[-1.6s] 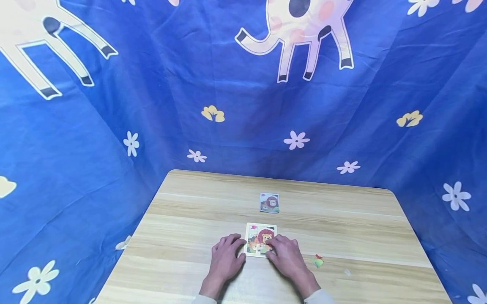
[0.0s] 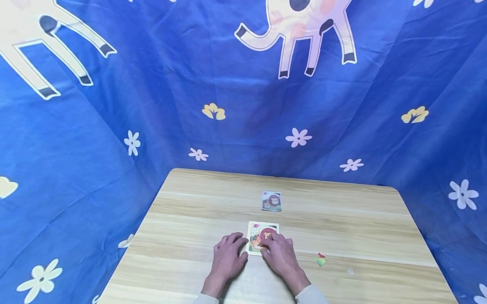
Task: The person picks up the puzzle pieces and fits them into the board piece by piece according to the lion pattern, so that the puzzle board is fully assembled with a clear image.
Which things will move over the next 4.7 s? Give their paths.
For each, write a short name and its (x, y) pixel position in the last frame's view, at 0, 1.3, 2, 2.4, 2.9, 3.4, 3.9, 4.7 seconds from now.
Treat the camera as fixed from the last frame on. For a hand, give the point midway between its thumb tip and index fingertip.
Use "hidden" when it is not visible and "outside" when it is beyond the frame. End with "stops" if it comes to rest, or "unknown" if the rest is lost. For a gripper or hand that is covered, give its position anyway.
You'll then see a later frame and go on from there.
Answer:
green and red puzzle piece: (321, 259) hidden hidden (322, 259) (323, 260) (315, 255) (301, 252) (280, 249)
right hand: (248, 248) (280, 253) (299, 258) (306, 260) (308, 261) (300, 255) (287, 252) (266, 252)

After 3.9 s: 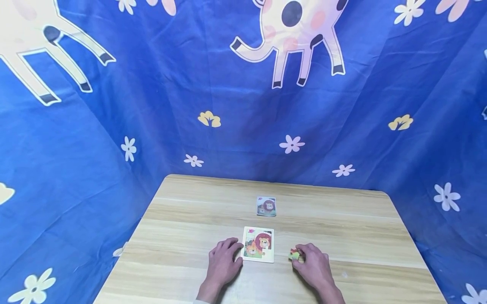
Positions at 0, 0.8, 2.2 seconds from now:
green and red puzzle piece: (295, 255) (275, 253) (267, 253)
right hand: (282, 255) (262, 256) (254, 255)

